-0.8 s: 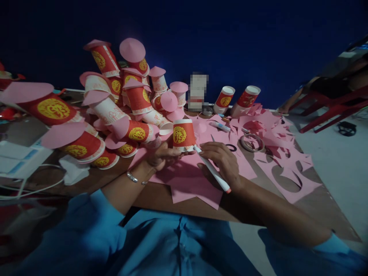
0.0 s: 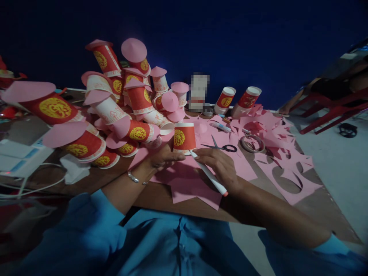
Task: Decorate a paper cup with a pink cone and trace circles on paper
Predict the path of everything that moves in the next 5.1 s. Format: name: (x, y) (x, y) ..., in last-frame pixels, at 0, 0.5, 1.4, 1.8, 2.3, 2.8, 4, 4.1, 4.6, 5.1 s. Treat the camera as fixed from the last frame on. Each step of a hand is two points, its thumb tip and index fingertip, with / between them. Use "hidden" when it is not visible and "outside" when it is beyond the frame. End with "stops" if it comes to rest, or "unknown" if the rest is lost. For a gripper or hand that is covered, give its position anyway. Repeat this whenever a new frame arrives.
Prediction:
white marker with red end: (210, 174) (214, 172) (217, 179) (219, 179) (218, 177) (216, 177) (214, 174) (214, 174) (216, 178) (219, 177)
left hand: (186, 158)/(190, 140) (184, 150)/(191, 138) (187, 154)/(192, 138) (188, 155)/(191, 140) (188, 157)/(192, 144) (189, 157)/(192, 148) (191, 159)/(194, 148) (191, 159)/(194, 147) (189, 157)/(192, 142) (190, 157)/(192, 141)
right hand: (194, 168)/(194, 161) (199, 164)/(199, 155) (198, 168)/(199, 163) (199, 167)/(200, 165) (201, 164)/(201, 163) (201, 164)/(199, 162) (199, 163)/(198, 161) (199, 163)/(198, 161) (200, 162)/(199, 164) (202, 162)/(201, 166)

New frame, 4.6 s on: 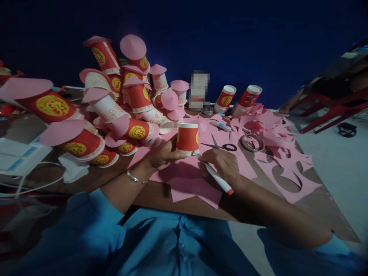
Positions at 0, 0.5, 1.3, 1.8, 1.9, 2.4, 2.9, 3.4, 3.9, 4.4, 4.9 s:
white marker with red end: (216, 177) (219, 176) (220, 172) (218, 170) (217, 170) (217, 174) (216, 174) (215, 172) (216, 172) (218, 175) (214, 169)
left hand: (188, 156)/(192, 140) (189, 156)/(192, 139) (181, 147)/(188, 135) (183, 151)/(192, 133) (184, 151)/(192, 133) (188, 157)/(191, 143) (189, 159)/(193, 144) (189, 159)/(196, 141) (189, 159)/(196, 142) (189, 158)/(193, 142) (186, 152)/(191, 133)
right hand: (200, 161)/(199, 163) (201, 161)/(200, 164) (204, 159)/(202, 159) (201, 159)/(202, 154) (200, 160)/(200, 155) (201, 162)/(199, 160) (199, 162)/(198, 160) (199, 161)/(197, 159) (201, 159)/(198, 159) (200, 162)/(198, 161) (198, 161)/(198, 154)

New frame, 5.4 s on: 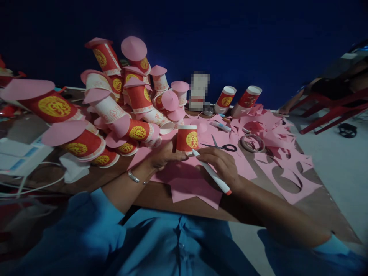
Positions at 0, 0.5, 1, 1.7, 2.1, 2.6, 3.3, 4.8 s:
white marker with red end: (213, 174) (216, 178) (215, 176) (219, 179) (217, 175) (215, 172) (216, 175) (216, 178)
right hand: (197, 166)/(196, 159) (199, 166)/(197, 163) (199, 165)/(196, 162) (199, 166)/(198, 167) (199, 163)/(198, 163) stops

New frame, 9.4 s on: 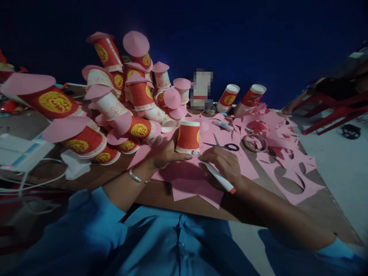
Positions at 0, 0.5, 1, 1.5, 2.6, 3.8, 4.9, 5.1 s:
left hand: (194, 159)/(191, 135) (195, 159)/(192, 134) (193, 157)/(191, 136) (192, 158)/(193, 133) (190, 157)/(192, 132) (184, 146)/(185, 130) (184, 146)/(184, 129) (183, 144)/(184, 127)

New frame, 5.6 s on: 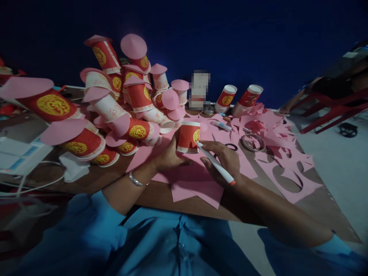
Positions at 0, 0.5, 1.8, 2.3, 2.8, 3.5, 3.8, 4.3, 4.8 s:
white marker with red end: (217, 164) (217, 166) (218, 175) stops
left hand: (195, 161)/(188, 128) (192, 149)/(193, 132) (192, 157)/(189, 135) (192, 156)/(190, 134) (192, 157)/(191, 133) (192, 157)/(191, 134) stops
right hand: (200, 158)/(200, 149) (200, 160)/(201, 152) (201, 161)/(200, 162) stops

